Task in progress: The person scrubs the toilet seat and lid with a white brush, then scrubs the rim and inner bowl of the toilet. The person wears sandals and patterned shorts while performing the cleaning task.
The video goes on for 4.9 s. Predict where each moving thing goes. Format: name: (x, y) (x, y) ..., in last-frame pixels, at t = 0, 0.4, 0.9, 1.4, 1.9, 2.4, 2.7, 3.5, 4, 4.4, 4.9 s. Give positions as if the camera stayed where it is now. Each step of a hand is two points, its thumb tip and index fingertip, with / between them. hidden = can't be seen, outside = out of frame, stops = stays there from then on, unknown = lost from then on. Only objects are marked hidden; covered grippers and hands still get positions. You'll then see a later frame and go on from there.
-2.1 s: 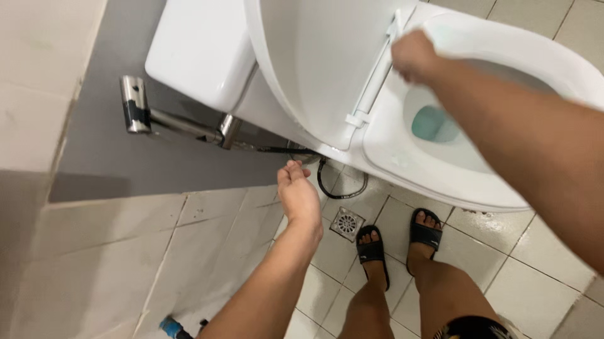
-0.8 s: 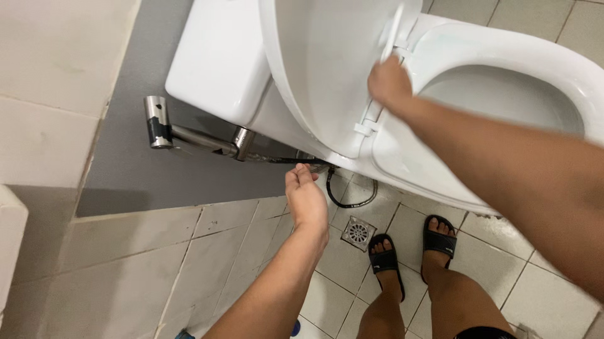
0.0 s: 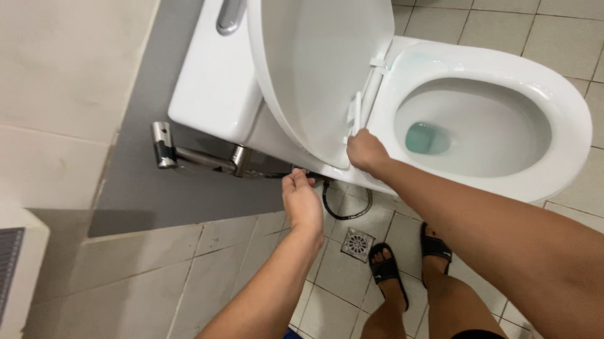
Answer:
white scrub brush: (357, 121) (352, 117) (348, 84) (350, 109) (351, 129) (327, 74) (367, 100) (343, 49) (308, 27) (348, 0) (378, 79)
left hand: (295, 170)/(307, 175) (298, 168)/(310, 174) (298, 167)/(308, 169) (295, 170)/(305, 175) (290, 176)/(297, 181) (288, 178)/(300, 186) (284, 181)/(293, 185) (284, 197)/(290, 199) (283, 195)/(290, 198) (283, 198)/(288, 201) (279, 201)/(283, 205)
right hand: (344, 138)/(350, 136) (346, 140)/(356, 142) (343, 117)/(348, 123) (348, 143)/(349, 153) (346, 155)/(353, 162) (325, 116)/(327, 128) (351, 115)/(353, 127) (337, 84)/(345, 94) (314, 93)/(320, 103) (343, 34)/(349, 49) (371, 97)/(377, 108)

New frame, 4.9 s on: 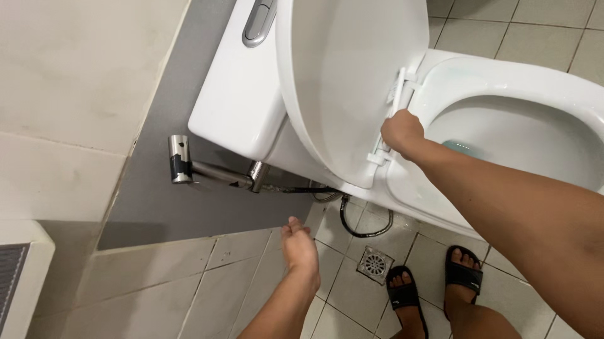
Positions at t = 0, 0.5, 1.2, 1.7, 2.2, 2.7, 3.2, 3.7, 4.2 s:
white scrub brush: (394, 102) (356, 171) (379, 129) (361, 160) (368, 163) (359, 170) (364, 135) (415, 128) (488, 102)
left hand: (290, 222)/(294, 225) (290, 223)/(294, 227) (294, 222)/(300, 227) (294, 231)/(295, 233) (291, 235)/(296, 236) (291, 234)/(295, 237) (295, 229)/(296, 230) (306, 222)/(308, 224) (273, 234)/(280, 237)
right hand: (387, 120)/(392, 130) (361, 201)/(366, 205) (364, 173)/(369, 184) (357, 171)/(366, 180) (365, 175)/(373, 179) (357, 191)/(359, 199) (357, 154)/(363, 174) (417, 148)/(412, 162) (528, 108)/(477, 135)

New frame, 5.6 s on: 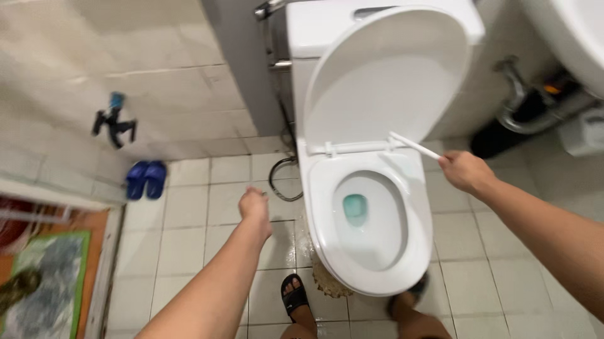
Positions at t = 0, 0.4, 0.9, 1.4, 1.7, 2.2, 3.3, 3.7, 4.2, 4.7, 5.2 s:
white scrub brush: (423, 150) (402, 150) (357, 131) (389, 135) (360, 132) (359, 130) (364, 141) (359, 147) (336, 148) (344, 157) (344, 150)
left hand: (251, 187)/(262, 190) (285, 210)/(288, 207) (298, 202)/(301, 198) (303, 198)/(306, 194) (300, 198)/(305, 195) (300, 197)/(306, 195) (308, 200)/(315, 197) (303, 201)/(311, 198) (295, 200)/(302, 198) (286, 196)/(292, 194) (284, 200)/(291, 198)
right hand: (441, 161)/(444, 160) (424, 151)/(422, 148) (379, 134)/(370, 132) (411, 138)/(405, 135) (383, 132)/(375, 130) (376, 133)/(369, 130) (380, 140)/(372, 137) (377, 151)/(372, 149) (344, 167)/(346, 159) (344, 166)/(343, 163) (355, 171)/(349, 164)

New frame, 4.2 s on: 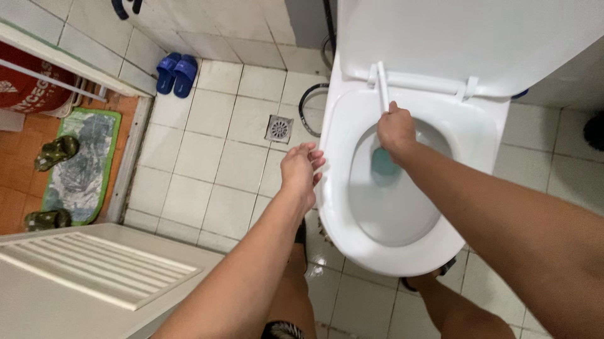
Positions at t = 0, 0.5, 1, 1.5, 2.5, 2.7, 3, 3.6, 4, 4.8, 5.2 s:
white scrub brush: (383, 92) (390, 107) (395, 98) (455, 105) (456, 110) (459, 114) (463, 113) (463, 118) (463, 119) (504, 126) (473, 121)
left hand: (305, 149)/(315, 148) (295, 141)/(304, 141) (292, 145)/(302, 145) (306, 140)/(319, 143) (308, 148)/(322, 151) (307, 149)/(321, 151) (306, 148)/(320, 152) (309, 151)/(323, 153) (306, 152)/(320, 155) (298, 161)/(312, 162) (292, 162)/(307, 163)
right hand: (386, 121)/(394, 111) (386, 120)/(387, 115) (400, 131)/(397, 119) (459, 136)/(459, 126) (458, 132)/(454, 123) (460, 144)/(460, 135) (466, 147)/(466, 137) (469, 145)/(458, 139) (492, 140)/(480, 126) (530, 144)/(524, 134) (501, 149)/(491, 132)

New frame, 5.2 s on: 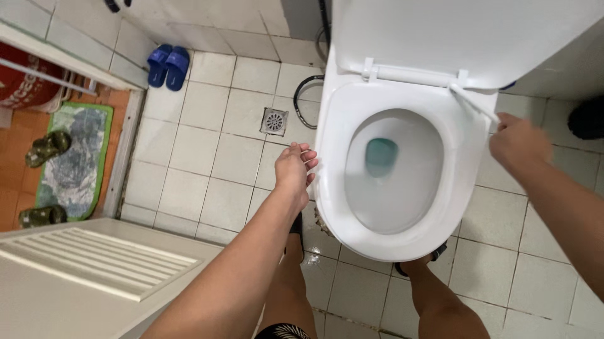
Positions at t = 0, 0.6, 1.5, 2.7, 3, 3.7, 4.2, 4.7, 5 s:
white scrub brush: (479, 107) (387, 86) (361, 95) (478, 99) (492, 104) (475, 106) (483, 102) (475, 107) (471, 111)
left hand: (294, 146)/(309, 148) (273, 149)/(287, 152) (255, 151)/(268, 152) (309, 163)/(323, 166) (322, 163)/(335, 166) (330, 167)/(341, 170) (329, 167)/(340, 170) (337, 172)/(346, 175) (351, 165)/(361, 170)
right hand: (507, 136)/(498, 119) (418, 93)/(412, 92) (388, 100)/(393, 101) (523, 111)/(514, 99) (532, 115)/(525, 106) (516, 116)/(509, 111) (526, 113)/(514, 104) (512, 123)/(501, 110) (506, 125)/(496, 115)

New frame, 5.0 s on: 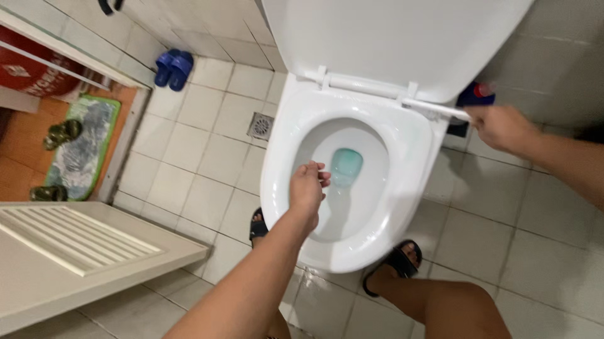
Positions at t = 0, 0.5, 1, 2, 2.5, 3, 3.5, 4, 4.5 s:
white scrub brush: (444, 110) (455, 132) (446, 113) (487, 130) (452, 167) (440, 134) (458, 132) (459, 105) (457, 168)
left hand: (311, 161)/(323, 166) (319, 161)/(331, 167) (306, 158)/(317, 165) (280, 171)/(281, 167) (282, 170)/(283, 167) (306, 182)/(308, 178) (305, 179)/(307, 176) (296, 197)/(298, 195) (303, 190)/(304, 186)
right hand: (477, 123)/(470, 113) (469, 159)/(469, 146) (477, 143)/(473, 131) (494, 160)/(497, 156) (449, 197)/(458, 181) (441, 169)/(448, 154) (475, 152)/(474, 143) (495, 126)/(488, 111) (454, 191)/(460, 176)

